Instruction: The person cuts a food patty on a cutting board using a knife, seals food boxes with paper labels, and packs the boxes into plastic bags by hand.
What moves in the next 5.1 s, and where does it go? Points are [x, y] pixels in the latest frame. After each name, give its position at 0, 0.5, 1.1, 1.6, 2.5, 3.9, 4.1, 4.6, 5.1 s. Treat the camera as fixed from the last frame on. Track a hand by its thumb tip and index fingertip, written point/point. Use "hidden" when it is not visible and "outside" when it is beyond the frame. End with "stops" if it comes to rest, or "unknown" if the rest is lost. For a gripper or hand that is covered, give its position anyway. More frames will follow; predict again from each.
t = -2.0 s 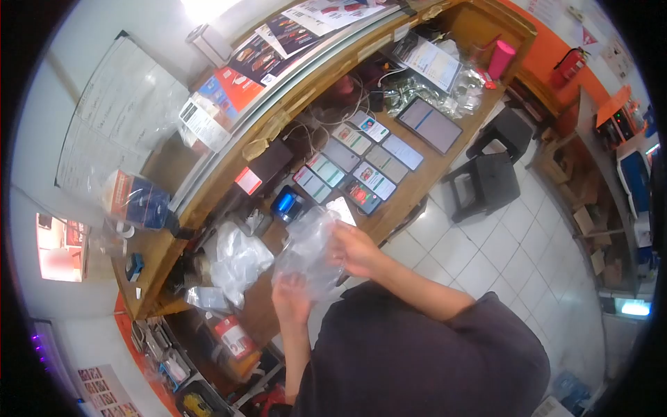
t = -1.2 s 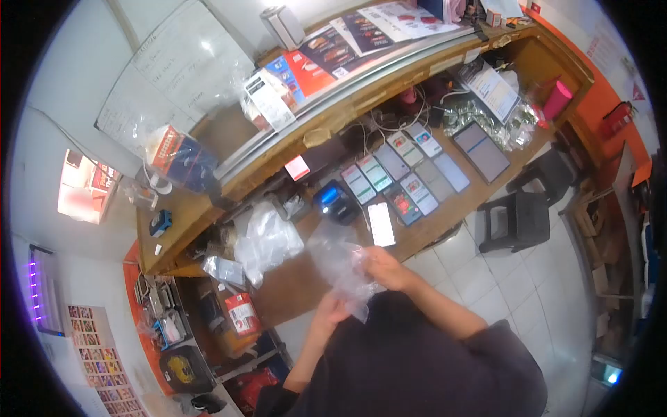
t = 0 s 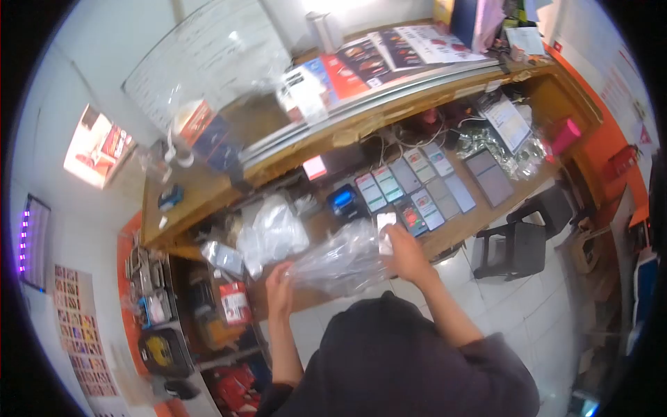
clear plastic bag: [340, 263] [338, 276] [286, 301] [229, 311] [261, 314] [265, 286] [247, 299] [235, 292] [236, 298]
red food box with white label: [235, 303] [235, 303] [235, 303] [235, 303] [235, 303] [246, 305] [273, 302] [283, 298] [258, 302]
left hand: [294, 274]/[294, 264] [305, 286]/[312, 270] [254, 313]/[246, 304] [228, 310]/[208, 290] [259, 332]/[251, 315] [245, 317]/[243, 292] [236, 316]/[233, 289] [217, 305]/[215, 281] [211, 311]/[211, 290]
right hand: [379, 251]/[389, 239] [367, 261]/[376, 248] [329, 280]/[321, 270] [228, 298]/[217, 285] [223, 311]/[219, 311] [244, 312]/[232, 284] [262, 309]/[248, 287] [259, 308]/[251, 293] [258, 299]/[254, 292]

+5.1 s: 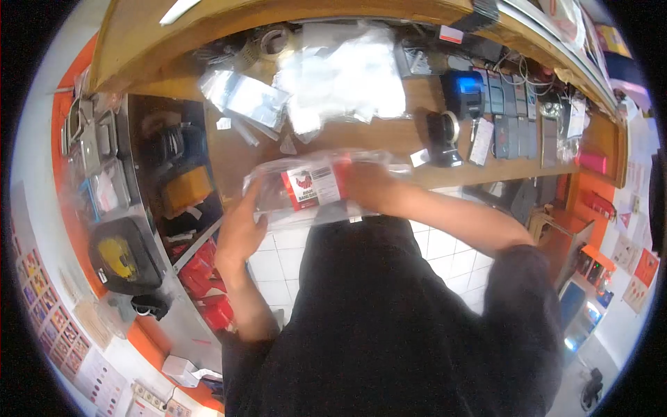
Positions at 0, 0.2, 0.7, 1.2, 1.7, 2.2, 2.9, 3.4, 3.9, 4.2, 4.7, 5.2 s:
clear plastic bag: [311, 190] [305, 187] [313, 171] [287, 187] [308, 197] [313, 184] [332, 184] [318, 179] [390, 151] [367, 160] stops
red food box with white label: [316, 183] [320, 179] [320, 179] [320, 179] [320, 179] [316, 175] [329, 181] [337, 183] [379, 161] [374, 158] [368, 159] [366, 157]
left hand: [258, 218]/[259, 174] [257, 216]/[257, 171] [268, 215]/[265, 176] [262, 210]/[259, 167] [262, 221]/[254, 190] [310, 203]/[274, 157] [336, 180]/[333, 171] [336, 168]/[333, 168] [388, 159]/[390, 146] [355, 176]/[355, 161] [339, 179]/[341, 164] [344, 180]/[332, 167]
right hand: [347, 191]/[336, 176] [358, 187]/[356, 185] [350, 38]/[347, 34] [316, 161]/[298, 155] [368, 216]/[368, 211] [350, 184]/[351, 140] [364, 166]/[353, 152] [424, 59]/[423, 56] [438, 74]/[437, 71] [397, 151]/[393, 146] [396, 161]/[389, 156] [396, 165]/[393, 158]

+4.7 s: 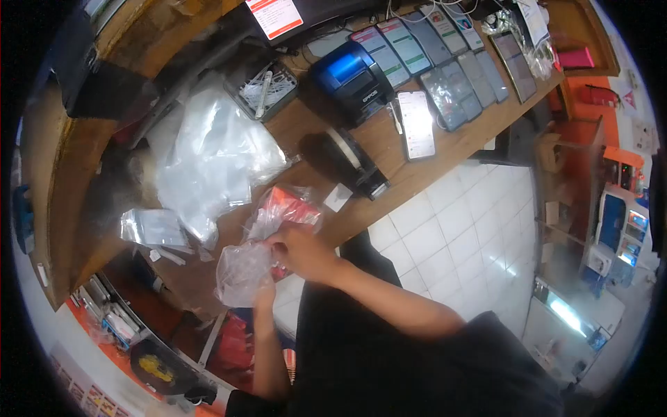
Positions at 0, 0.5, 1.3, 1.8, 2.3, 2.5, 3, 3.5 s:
clear plastic bag: [261, 250] [264, 247] [257, 248] [256, 232] [259, 250] [263, 251] [271, 240] [265, 242]
left hand: [261, 266]/[253, 252] [262, 268]/[248, 258] [263, 237]/[253, 228] [274, 249]/[260, 244] [275, 264]/[260, 251] [277, 259]/[261, 246] [268, 257]/[265, 249] [265, 274]/[260, 266]
right hand: [276, 250]/[269, 244] [280, 253]/[275, 245] [282, 252]/[280, 244] [286, 248]/[282, 246] [287, 261]/[282, 255] [292, 269]/[284, 265] [293, 114]/[296, 97] [292, 45]/[299, 22]

